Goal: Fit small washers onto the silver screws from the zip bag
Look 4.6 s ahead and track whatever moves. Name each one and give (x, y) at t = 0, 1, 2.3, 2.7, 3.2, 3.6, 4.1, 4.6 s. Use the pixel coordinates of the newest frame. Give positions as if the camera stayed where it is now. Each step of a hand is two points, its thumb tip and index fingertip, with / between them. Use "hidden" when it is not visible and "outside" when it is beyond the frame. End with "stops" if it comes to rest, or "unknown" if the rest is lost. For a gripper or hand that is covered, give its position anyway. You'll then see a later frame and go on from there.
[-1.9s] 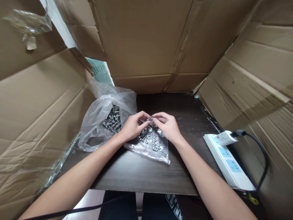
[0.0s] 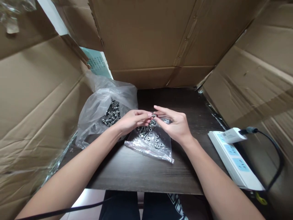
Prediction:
right hand: (156, 117)/(153, 106) (157, 117)/(152, 115) (156, 116)/(154, 109) (155, 115)/(154, 112) (156, 113)/(157, 120) (158, 111)/(159, 123) (155, 113)/(156, 121) (156, 113)/(159, 124)

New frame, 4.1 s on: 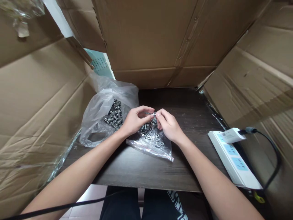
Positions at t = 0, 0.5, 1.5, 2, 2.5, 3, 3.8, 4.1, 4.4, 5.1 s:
left hand: (156, 117)/(155, 111) (155, 119)/(155, 117) (155, 116)/(156, 116) (155, 118)/(158, 115) (156, 119)/(158, 117) (154, 118)/(155, 116) stops
right hand: (156, 113)/(157, 120) (157, 113)/(159, 124) (157, 116)/(155, 110) (158, 112)/(154, 110) (157, 112)/(157, 108) (152, 119)/(157, 111) (156, 111)/(156, 112) (154, 116)/(157, 110) (156, 112)/(155, 110) (156, 110)/(156, 113)

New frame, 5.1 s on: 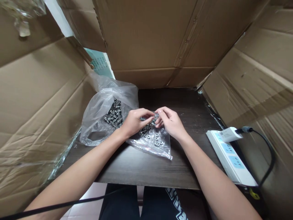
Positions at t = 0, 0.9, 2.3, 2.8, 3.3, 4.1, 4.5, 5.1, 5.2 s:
right hand: (155, 110)/(155, 113) (152, 118)/(155, 110) (156, 110)/(155, 111) (153, 115)/(154, 109) (156, 111)/(157, 110) stops

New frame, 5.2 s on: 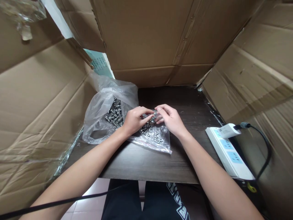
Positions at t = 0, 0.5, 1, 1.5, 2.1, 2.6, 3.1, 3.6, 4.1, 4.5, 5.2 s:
right hand: (155, 108)/(155, 109) (155, 110)/(155, 110) (155, 111)/(156, 109) (152, 115)/(154, 108) (154, 110)/(154, 111) (154, 110)/(155, 110) (152, 113)/(151, 110) (154, 112)/(152, 110) (158, 108)/(154, 112) (154, 109)/(154, 111) (153, 113)/(155, 109)

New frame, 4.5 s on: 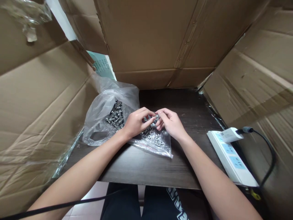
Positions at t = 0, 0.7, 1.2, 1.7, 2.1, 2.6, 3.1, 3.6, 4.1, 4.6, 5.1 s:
right hand: (155, 111)/(156, 114) (154, 115)/(156, 112) (157, 112)/(156, 113) (154, 115)/(157, 108) (153, 116)/(156, 111) (156, 112)/(155, 112) (153, 117)/(155, 109) (156, 111)/(157, 115) (157, 112)/(157, 113) (153, 117)/(155, 109) (158, 110)/(157, 111)

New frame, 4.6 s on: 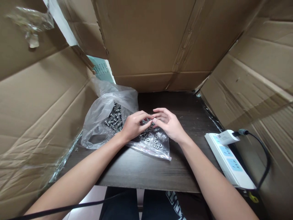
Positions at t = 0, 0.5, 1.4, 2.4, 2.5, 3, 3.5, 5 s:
right hand: (152, 120)/(153, 112) (156, 113)/(156, 114) (152, 119)/(154, 109) (151, 119)/(153, 111) (151, 119)/(153, 112) (153, 117)/(154, 113) stops

